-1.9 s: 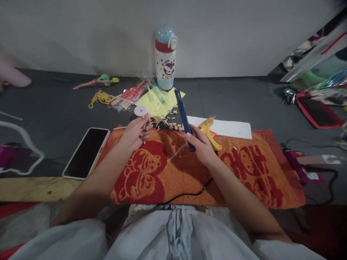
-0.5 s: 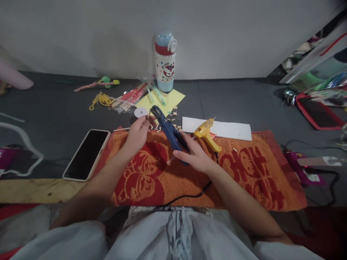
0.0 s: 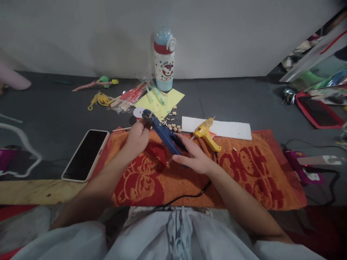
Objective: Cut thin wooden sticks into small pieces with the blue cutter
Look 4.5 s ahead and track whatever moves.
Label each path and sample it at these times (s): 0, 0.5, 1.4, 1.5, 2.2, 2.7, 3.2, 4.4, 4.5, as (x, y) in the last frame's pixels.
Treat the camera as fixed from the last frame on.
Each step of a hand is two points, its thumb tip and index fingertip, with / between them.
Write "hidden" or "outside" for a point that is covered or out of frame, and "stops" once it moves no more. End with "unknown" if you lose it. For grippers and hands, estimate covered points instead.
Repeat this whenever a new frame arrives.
blue cutter: (164, 133) (164, 132) (165, 134) (166, 133) (169, 128) (166, 131) (168, 134) (170, 127) (168, 126)
thin wooden stick: (150, 117) (150, 118) (151, 122) (152, 121) (153, 114) (151, 117) (153, 119) (155, 111) (154, 111)
left hand: (151, 126)/(156, 126) (149, 127)/(151, 131) (149, 127)/(152, 133) (149, 125)/(152, 130) (155, 128)/(155, 125) (148, 122)/(147, 127) (149, 124)/(148, 131) (171, 139)/(168, 137) (174, 141)/(173, 135)
right hand: (172, 156)/(171, 132) (174, 155)/(170, 133) (173, 152)/(169, 135) (174, 149)/(170, 134) (175, 147)/(171, 133) (173, 152)/(168, 135) (175, 153)/(169, 136) (175, 146)/(169, 132) (174, 148)/(167, 132)

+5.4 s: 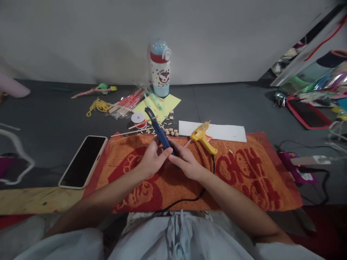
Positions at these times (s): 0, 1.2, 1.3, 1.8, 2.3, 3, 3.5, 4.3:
blue cutter: (159, 132) (159, 134) (160, 134) (171, 129) (164, 134) (162, 137) (165, 135) (165, 133)
thin wooden stick: (149, 120) (145, 123) (146, 123) (154, 116) (146, 125) (142, 132) (147, 127) (148, 126)
left hand: (174, 147)/(168, 138) (169, 144)/(169, 136) (169, 143)/(169, 137) (163, 138)/(164, 134) (149, 127)/(149, 125) (147, 132)/(148, 124) (150, 129)/(148, 128) (146, 128)/(150, 131)
right hand: (169, 156)/(164, 138) (165, 160)/(166, 142) (165, 161)/(166, 144) (171, 150)/(176, 142) (170, 156)/(174, 140) (173, 161)/(171, 139) (174, 158)/(171, 141) (174, 158)/(174, 136)

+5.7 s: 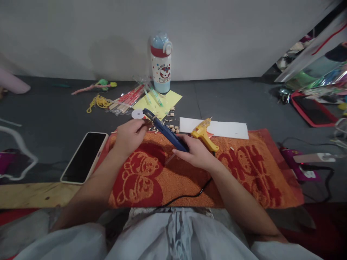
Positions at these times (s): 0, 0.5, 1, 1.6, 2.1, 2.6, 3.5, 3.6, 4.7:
left hand: (146, 125)/(148, 128) (143, 129)/(143, 136) (146, 129)/(145, 136) (146, 127)/(148, 130) (146, 127)/(150, 128) (145, 127)/(151, 129) (146, 128)/(147, 136) stops

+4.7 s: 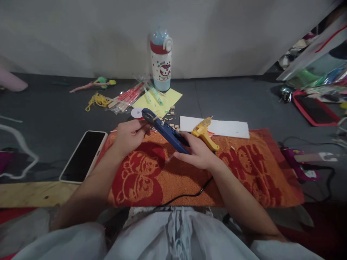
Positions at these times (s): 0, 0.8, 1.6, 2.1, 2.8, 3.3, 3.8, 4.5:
blue cutter: (164, 130) (165, 131) (169, 133) (169, 133) (167, 132) (167, 132) (178, 123) (175, 123)
left hand: (147, 125)/(149, 134) (147, 126)/(149, 133) (148, 126)/(149, 134) (149, 126)/(150, 135) (149, 125)/(149, 135) (150, 126)/(149, 135) (151, 125)/(151, 127) (147, 119)/(150, 120)
right hand: (173, 154)/(174, 136) (172, 152)/(174, 143) (175, 151)/(179, 150) (176, 151)/(177, 151) (175, 148)/(176, 149) (176, 145)/(177, 148) (186, 134)/(183, 141) (181, 139)/(179, 142)

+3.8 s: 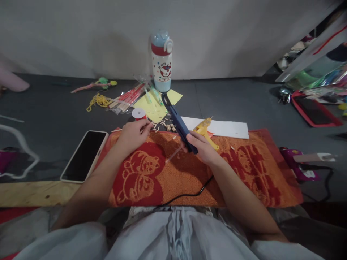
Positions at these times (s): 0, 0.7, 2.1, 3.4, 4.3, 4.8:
blue cutter: (179, 123) (176, 124) (166, 132) (166, 134) (166, 133) (167, 130)
thin wooden stick: (151, 123) (147, 119) (149, 118) (151, 123) (151, 121) (155, 116)
left hand: (152, 125)/(151, 127) (148, 119)/(151, 121) (146, 125)/(150, 130) (149, 128)/(148, 137) (148, 124)/(147, 130) (171, 138)/(169, 139)
right hand: (186, 134)/(183, 141) (182, 139)/(179, 142) (175, 151)/(172, 135) (173, 152)/(171, 144) (173, 148)/(171, 141) (172, 147)/(169, 140)

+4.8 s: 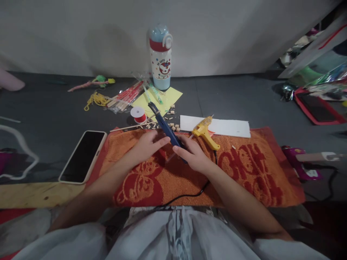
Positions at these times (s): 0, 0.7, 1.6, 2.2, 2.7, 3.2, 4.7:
blue cutter: (166, 129) (162, 131) (166, 129) (164, 130) (161, 134) (164, 131) (162, 136)
thin wooden stick: (155, 115) (152, 118) (155, 115) (149, 120) hidden hidden hidden
left hand: (171, 138)/(169, 138) (177, 146)/(170, 136) (172, 138)/(169, 136) (152, 122)/(152, 122) (151, 128)/(149, 122) (153, 125)/(150, 124) (153, 128)/(152, 121)
right hand: (172, 147)/(169, 139) (171, 152)/(167, 140) (172, 147)/(170, 140) (173, 154)/(173, 135) (174, 158)/(170, 135) (174, 155)/(173, 134) (175, 159)/(168, 142)

